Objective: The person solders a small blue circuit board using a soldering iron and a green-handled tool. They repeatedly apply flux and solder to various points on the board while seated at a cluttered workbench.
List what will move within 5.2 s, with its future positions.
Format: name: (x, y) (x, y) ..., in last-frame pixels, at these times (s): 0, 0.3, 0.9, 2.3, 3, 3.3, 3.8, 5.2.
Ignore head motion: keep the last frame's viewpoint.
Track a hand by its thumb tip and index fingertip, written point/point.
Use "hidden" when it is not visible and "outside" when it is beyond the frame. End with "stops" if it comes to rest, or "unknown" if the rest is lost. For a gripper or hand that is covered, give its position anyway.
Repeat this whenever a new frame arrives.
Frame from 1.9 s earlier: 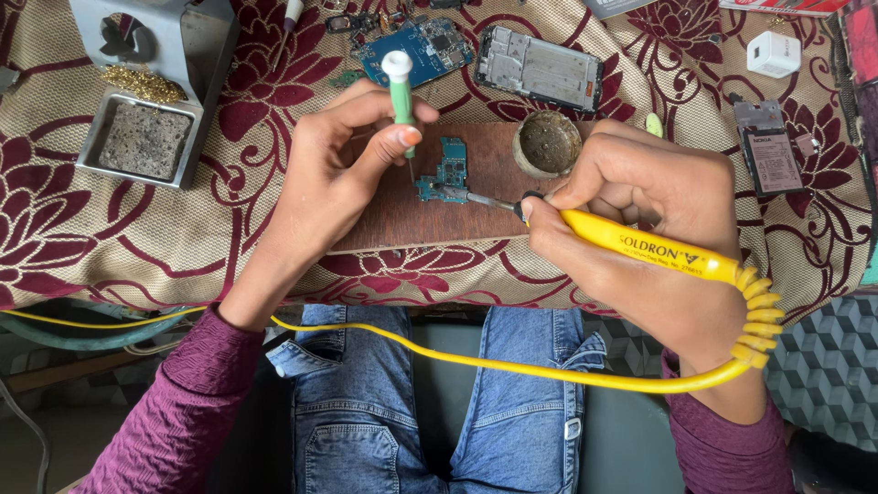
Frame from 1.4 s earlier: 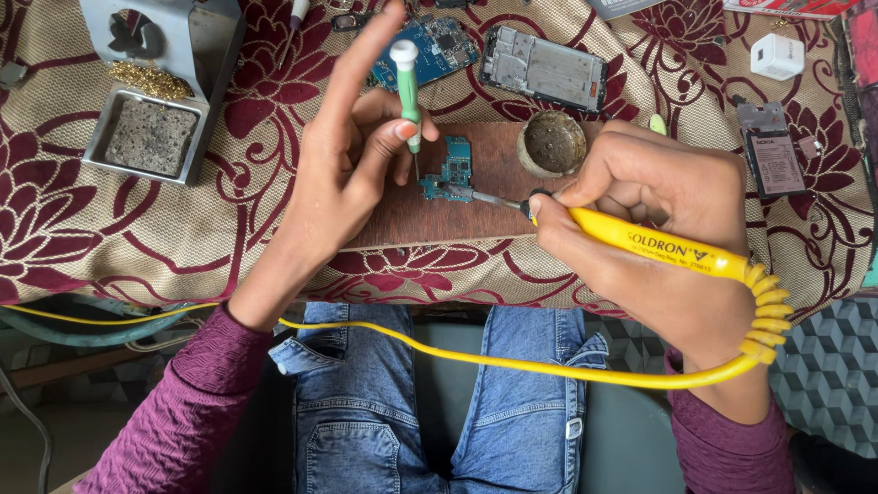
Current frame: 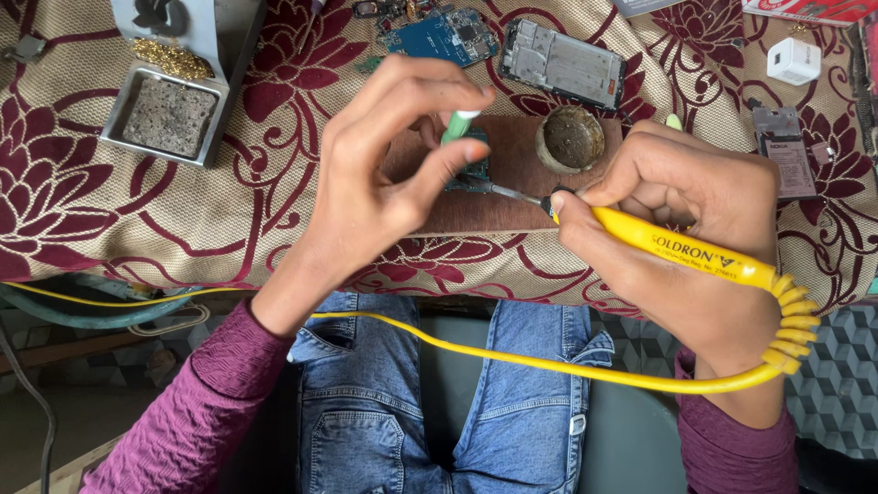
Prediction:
yellow soldering iron: (656, 243) (658, 234) (660, 226) (719, 177) (755, 159) (754, 158) (753, 150) (701, 181)
green-handled screwdriver: (457, 129) (453, 126) (462, 143) (341, 83) (401, 99) (400, 102) (399, 103) (426, 118)
small blue circuit board: (472, 170) (472, 170) (472, 170) (472, 170) (472, 170) (472, 170) (472, 170) (473, 192)
left hand: (469, 146)/(473, 101) (461, 129)/(470, 104) (458, 144)/(484, 116) (344, 82)/(338, 44) (402, 96)/(393, 73) (398, 97)/(393, 78) (396, 99)/(389, 81) (429, 110)/(424, 89)
right hand: (562, 204)/(605, 223) (563, 201)/(611, 219) (564, 196)/(605, 211) (643, 166)/(665, 157) (692, 144)/(717, 138) (694, 145)/(720, 139) (694, 135)/(718, 134) (643, 161)/(670, 167)

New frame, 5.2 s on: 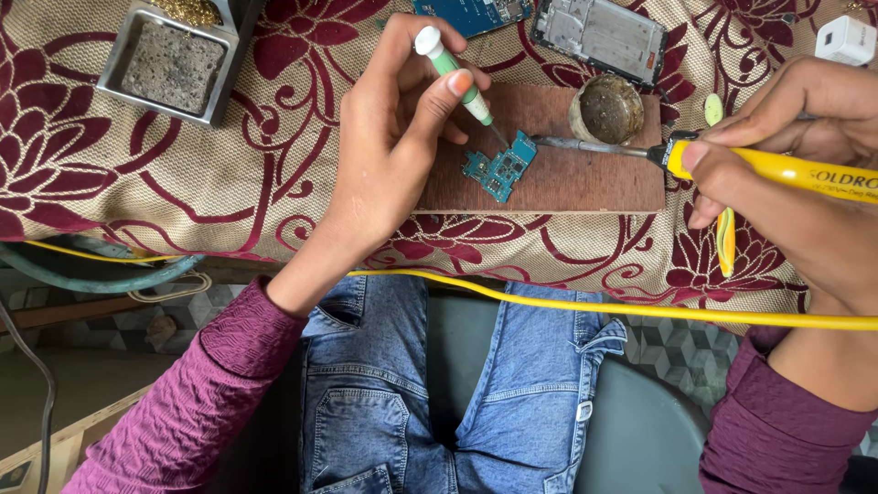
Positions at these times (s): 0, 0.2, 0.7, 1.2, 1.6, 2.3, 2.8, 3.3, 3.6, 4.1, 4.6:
green-handled screwdriver: (460, 81) (458, 81) (460, 82) (463, 85) (464, 86) (457, 92) (489, 116) (496, 125) (500, 129) (470, 104) (478, 110)
left hand: (464, 72)/(459, 48) (464, 74)/(459, 48) (462, 75)/(457, 53) (467, 77)/(460, 47) (467, 77)/(461, 53) (455, 72)/(467, 72) (498, 118)/(495, 100) (505, 127)/(507, 109) (507, 130)/(513, 112) (474, 97)/(486, 80) (483, 109)/(493, 92)
right hand: (696, 141)/(727, 149) (697, 142)/(724, 146) (698, 144)/(727, 153) (689, 155)/(721, 156) (690, 150)/(722, 150) (686, 151)/(725, 152) (683, 155)/(723, 156) (682, 153)/(719, 151) (689, 153)/(721, 158) stops

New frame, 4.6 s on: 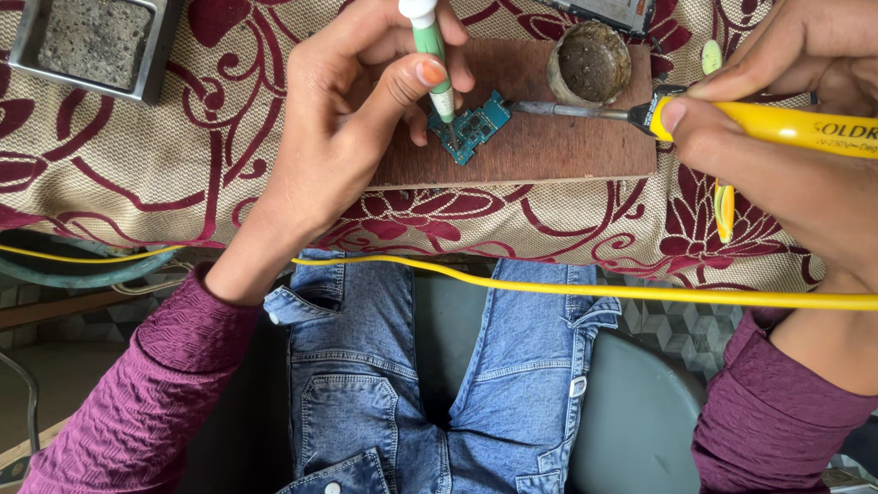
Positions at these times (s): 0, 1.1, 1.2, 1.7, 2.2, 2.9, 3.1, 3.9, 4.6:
yellow soldering iron: (748, 123) (749, 118) (751, 116) (764, 98) (791, 100) (803, 61) (789, 68) (751, 118) (749, 113)
green-handled screwdriver: (434, 66) (444, 70) (443, 70) (443, 64) (428, 56) (402, 42) (402, 42) (403, 43) (407, 48)
left hand: (437, 64)/(449, 43) (455, 67)/(462, 42) (452, 66)/(463, 44) (451, 70)/(459, 45) (434, 47)/(447, 29) (394, 17)/(405, 19) (393, 15)/(406, 14) (397, 20)/(409, 17) (397, 22)/(410, 21)
right hand: (681, 104)/(718, 110) (668, 98)/(683, 86) (680, 94)/(699, 89) (696, 81)/(706, 83) (735, 68)/(726, 62) (748, 45)/(752, 56) (733, 50)/(755, 51) (691, 96)/(721, 88) (694, 89)/(723, 86)

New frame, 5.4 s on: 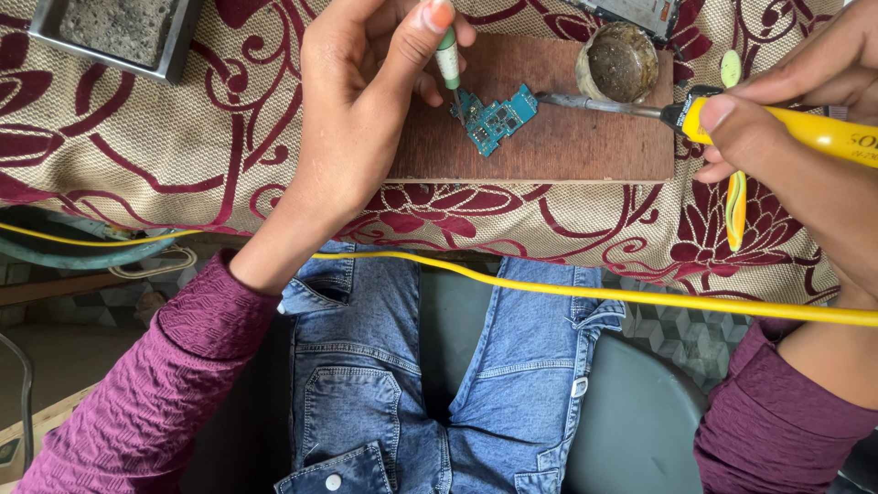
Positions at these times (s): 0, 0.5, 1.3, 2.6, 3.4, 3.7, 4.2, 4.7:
yellow soldering iron: (775, 125) (765, 143) (725, 194) (749, 153) (751, 156) (754, 154) (758, 151) (751, 157)
green-handled screwdriver: (444, 44) (443, 46) (464, 61) (461, 75) (473, 81) (470, 82) (464, 72) (458, 80)
left hand: (437, 11)/(455, 9) (432, 15)/(450, 21) (441, 21)/(465, 25) (443, 41)/(474, 56) (463, 60)/(487, 76) (463, 52)/(480, 75) (439, 44)/(467, 55) (439, 45)/(471, 70)
right hand: (721, 97)/(746, 92) (700, 108)/(729, 106) (642, 138)/(683, 156) (696, 124)/(721, 130) (690, 122)/(716, 128) (687, 128)/(688, 156) (685, 122)/(680, 165) (684, 141)/(685, 161)

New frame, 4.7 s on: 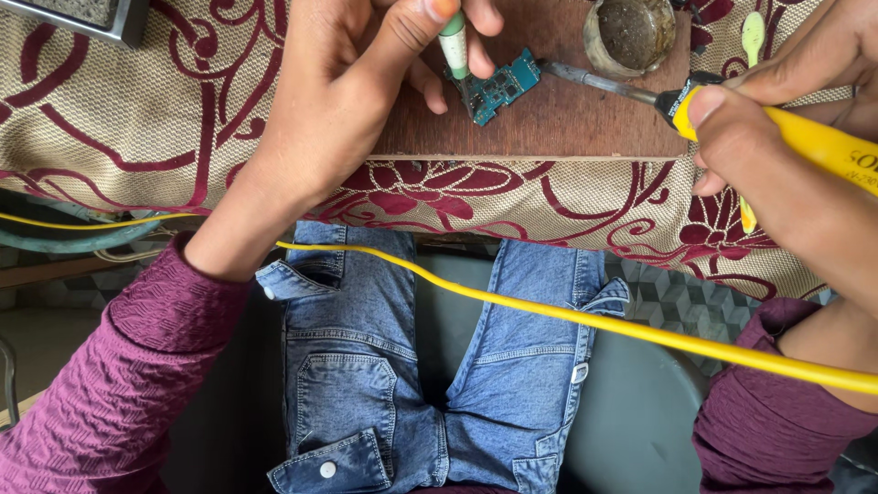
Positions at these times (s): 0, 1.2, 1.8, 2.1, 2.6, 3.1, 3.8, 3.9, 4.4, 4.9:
yellow soldering iron: (779, 129) (772, 134) (769, 134) (770, 135) (775, 130) (789, 115) (812, 33) (801, 36) (834, 30) outside
green-handled screwdriver: (453, 38) (451, 38) (442, 29) (440, 22) (455, 31) (453, 31) outside outside outside outside
left hand: outside/(468, 28) (420, 0)/outside outside/(438, 5) outside (428, 8)/(463, 33) (421, 13)/(457, 29) outside outside outside outside
right hand: (704, 111)/(703, 134) (708, 105)/(720, 114) (705, 115)/(706, 131) (700, 110)/(705, 130) (712, 132)/(709, 155) (717, 96)/(707, 121) (774, 35)/(759, 51) (800, 32)/(787, 41) (839, 8)/(823, 29) outside/(854, 2)

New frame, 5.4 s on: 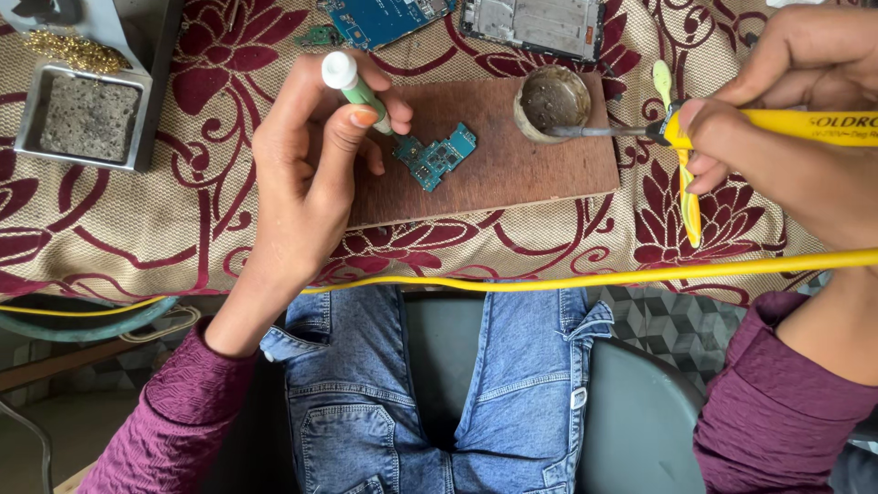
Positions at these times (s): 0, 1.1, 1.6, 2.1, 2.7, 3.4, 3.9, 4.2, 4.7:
yellow soldering iron: (761, 126) (723, 128) (769, 127) (778, 145) (770, 154) (663, 120) (642, 112) (631, 117) (626, 125)
green-handled screwdriver: (361, 97) (339, 84) (339, 86) (337, 87) (343, 90) (345, 94) (349, 95) stops
left hand: (366, 103)/(377, 97) (343, 79)/(351, 72) (344, 83)/(352, 75) (340, 86)/(348, 70) (342, 86)/(352, 68) (344, 88)/(352, 75) stops
right hand: (700, 92)/(728, 102) (741, 81)/(767, 104) (790, 124)/(796, 107) (807, 82)/(796, 99) (786, 79)/(789, 103) (656, 84)/(679, 107) (627, 84)/(645, 96) (611, 89)/(629, 101) (586, 100)/(611, 116)

